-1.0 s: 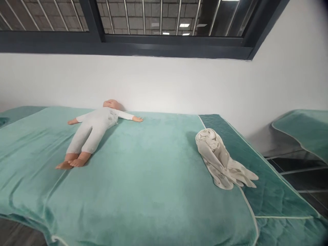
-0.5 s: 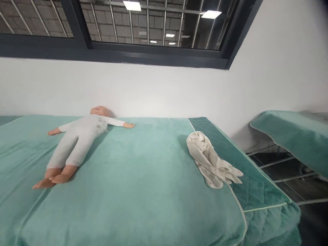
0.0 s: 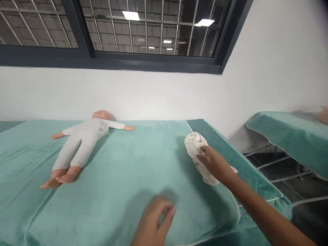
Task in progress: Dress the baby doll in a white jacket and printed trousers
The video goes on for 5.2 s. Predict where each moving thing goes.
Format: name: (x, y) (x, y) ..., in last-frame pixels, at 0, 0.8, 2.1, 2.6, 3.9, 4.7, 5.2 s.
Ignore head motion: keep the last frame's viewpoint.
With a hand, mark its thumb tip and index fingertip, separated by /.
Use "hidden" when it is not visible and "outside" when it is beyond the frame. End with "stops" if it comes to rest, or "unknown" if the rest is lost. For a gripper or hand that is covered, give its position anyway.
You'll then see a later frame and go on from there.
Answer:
white baby jacket: (197, 150) (188, 144) (179, 135) (175, 141) stops
printed baby trousers: hidden hidden (193, 148) (189, 145) (182, 129) (204, 143) (229, 162)
left hand: (174, 212)/(176, 217) (179, 137)/(180, 134) (162, 129)/(167, 130) (165, 127)/(175, 128) (165, 128)/(175, 129) (159, 128)/(166, 127) (166, 127)/(163, 127)
right hand: (199, 156)/(199, 152) (182, 131)/(183, 132) (212, 125)/(212, 119) (177, 140)/(178, 126) (184, 129)/(184, 125) (206, 142)/(202, 137) (189, 132)/(189, 129)

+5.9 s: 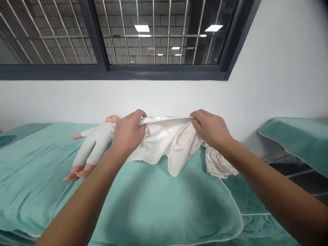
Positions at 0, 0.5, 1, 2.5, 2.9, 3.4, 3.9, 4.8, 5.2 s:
white baby jacket: (165, 140) (166, 167) (162, 162) (161, 151) (162, 152) (163, 152) (165, 152) (160, 152) (151, 152)
left hand: (140, 124)/(146, 120) (136, 144)/(132, 145) (145, 148)/(146, 145) (155, 141)/(149, 138) (155, 147)/(149, 142) (155, 149)/(151, 144) (155, 149)/(151, 144) (153, 148)/(154, 145) (132, 150)/(132, 146)
right hand: (196, 120)/(190, 120) (203, 138)/(196, 140) (175, 144)/(172, 140) (165, 142)/(170, 137) (167, 155)/(169, 147) (178, 162)/(182, 166) (196, 144)/(202, 146) (162, 145)/(164, 140) unknown

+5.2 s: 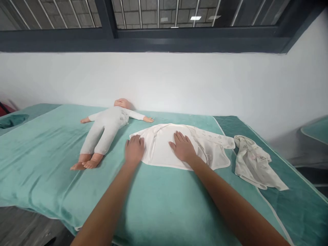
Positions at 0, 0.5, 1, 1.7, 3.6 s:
baby doll: (110, 120) (110, 120) (110, 120) (110, 120) (146, 118)
white baby jacket: (165, 145) (162, 147) (163, 151) (169, 146) (172, 143)
left hand: (144, 140)/(144, 136) (133, 134)/(132, 134) (130, 131)/(129, 128) (131, 134)/(133, 131) (137, 111)/(142, 115)

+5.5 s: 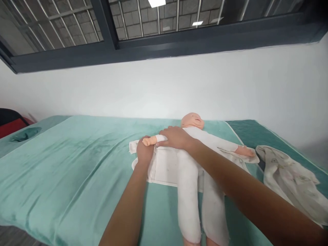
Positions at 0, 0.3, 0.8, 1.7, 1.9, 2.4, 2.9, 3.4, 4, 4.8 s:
baby doll: (196, 164) (196, 161) (194, 163) (194, 164) (193, 162) (194, 155) (186, 153) (190, 155) (184, 161) (180, 157)
white baby jacket: (167, 165) (164, 164) (163, 164) (164, 163) (164, 162) (166, 164) (224, 178) (182, 158) (214, 175) (205, 166)
left hand: (151, 142)/(153, 141) (149, 142)/(147, 141) (146, 144)/(148, 141) (153, 140)/(154, 138) (157, 142)/(154, 142) (166, 142)/(163, 145) (176, 127)/(175, 131) (180, 132)/(183, 133) (218, 146)/(222, 133) (202, 135)/(206, 135)
right hand: (157, 145)/(164, 142) (159, 140)/(167, 142) (160, 142)/(169, 143) (163, 137)/(164, 137) (182, 136)/(179, 133) (214, 138)/(214, 143) (204, 146)/(200, 140) (204, 146)/(200, 141) (200, 149)/(197, 141) (221, 145)/(222, 146)

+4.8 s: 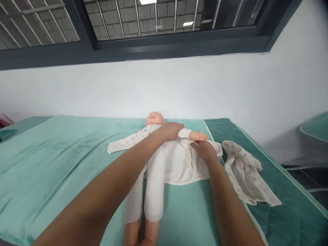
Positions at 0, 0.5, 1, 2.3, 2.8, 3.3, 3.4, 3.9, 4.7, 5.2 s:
baby doll: (156, 156) (155, 157) (157, 154) (154, 164) stops
white baby jacket: (179, 163) (178, 159) (177, 154) (156, 149) (156, 150) (157, 150) (157, 150) (159, 149) stops
left hand: (175, 135)/(178, 134) (169, 135)/(173, 134) (177, 133)/(180, 130) (136, 182)/(138, 165) (126, 176)/(130, 178) (117, 163)/(115, 154) (115, 159)/(112, 148) (110, 150)/(115, 142) (110, 148)/(113, 142) (110, 147)/(112, 140)

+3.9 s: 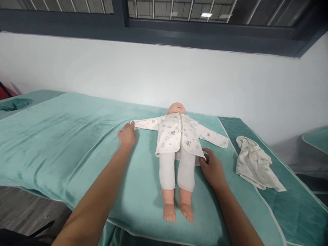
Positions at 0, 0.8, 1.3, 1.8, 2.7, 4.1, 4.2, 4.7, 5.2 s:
left hand: (131, 129)/(135, 123) (132, 127)/(134, 122) (132, 127)/(132, 120) (134, 124)/(131, 117) (132, 125)/(134, 123) (135, 124)/(133, 118) (133, 124)/(132, 120) (167, 148)/(167, 137) (172, 152)/(175, 141)
right hand: (201, 159)/(200, 150) (201, 159)/(200, 150) (202, 159)/(200, 150) (201, 158)/(200, 150) (221, 138)/(227, 137) (219, 131)/(220, 125) (209, 133)/(209, 127) (187, 155)/(191, 136) (193, 151)/(189, 143)

